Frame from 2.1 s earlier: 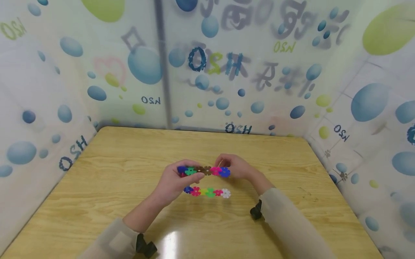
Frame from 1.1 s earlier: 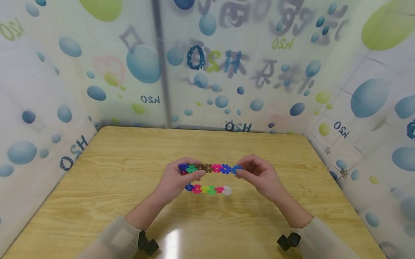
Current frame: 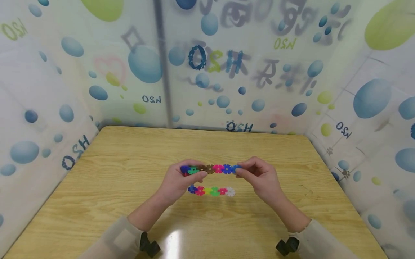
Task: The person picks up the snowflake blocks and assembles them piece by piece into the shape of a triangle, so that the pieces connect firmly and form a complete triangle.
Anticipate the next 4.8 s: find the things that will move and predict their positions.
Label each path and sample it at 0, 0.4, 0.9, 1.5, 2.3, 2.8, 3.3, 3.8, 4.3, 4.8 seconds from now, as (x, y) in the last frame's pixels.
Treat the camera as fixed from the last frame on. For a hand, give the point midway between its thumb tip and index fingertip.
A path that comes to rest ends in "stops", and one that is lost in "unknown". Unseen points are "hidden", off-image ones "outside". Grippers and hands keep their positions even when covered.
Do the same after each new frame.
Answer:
right hand: (235, 169) (235, 169) (235, 166) (233, 168) (234, 168) (234, 168) (234, 168) (232, 168) (232, 161) (231, 161)

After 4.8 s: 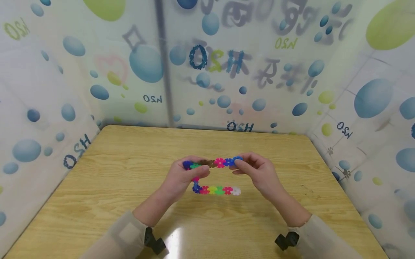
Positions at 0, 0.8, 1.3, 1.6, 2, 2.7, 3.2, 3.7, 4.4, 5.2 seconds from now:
multicolored snowflake block assembly: (209, 176) (203, 167) (207, 165) (211, 165) (214, 164) (223, 174) (222, 175) (220, 174) stops
light blue snowflake block: (237, 161) (222, 141) (222, 135) (227, 136) (230, 136) (218, 146) (217, 148) (214, 149) stops
left hand: (205, 165) (191, 154) (193, 152) (196, 151) (200, 151) (211, 159) (213, 148) (210, 148) stops
right hand: (232, 161) (223, 176) (222, 172) (224, 166) (226, 160) (228, 160) (225, 162) (222, 164) (218, 166) (218, 166)

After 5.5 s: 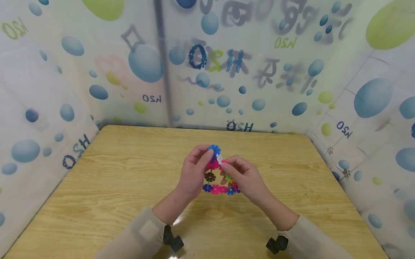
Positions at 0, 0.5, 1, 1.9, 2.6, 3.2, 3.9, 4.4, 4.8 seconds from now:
multicolored snowflake block assembly: (220, 176) (220, 177) (220, 178) (218, 180) (220, 178) (222, 179) (220, 179) (225, 173) (226, 170)
light blue snowflake block: (215, 151) (217, 151) (219, 151) (218, 153) (218, 151) (217, 151) (217, 153) (226, 146) (229, 144)
left hand: (210, 150) (212, 148) (215, 149) (213, 149) (213, 148) (212, 148) (213, 150) (209, 158) (209, 171)
right hand: (218, 166) (219, 167) (220, 167) (220, 169) (221, 168) (221, 167) (220, 168) (229, 161) (230, 158)

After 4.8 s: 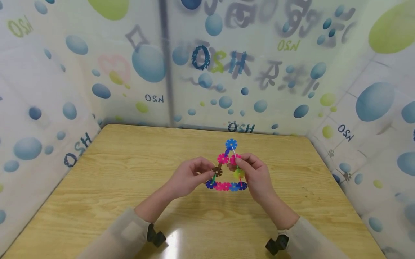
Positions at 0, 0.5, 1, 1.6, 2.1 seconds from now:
multicolored snowflake block assembly: (228, 170) (224, 165) (222, 166) (221, 170) (220, 173)
light blue snowflake block: (231, 145) (224, 138) (226, 140) (222, 145) (221, 152)
left hand: (211, 172) (206, 167) (206, 165) (206, 170) (206, 172)
right hand: (232, 159) (235, 164) (232, 169) (230, 171) (228, 174)

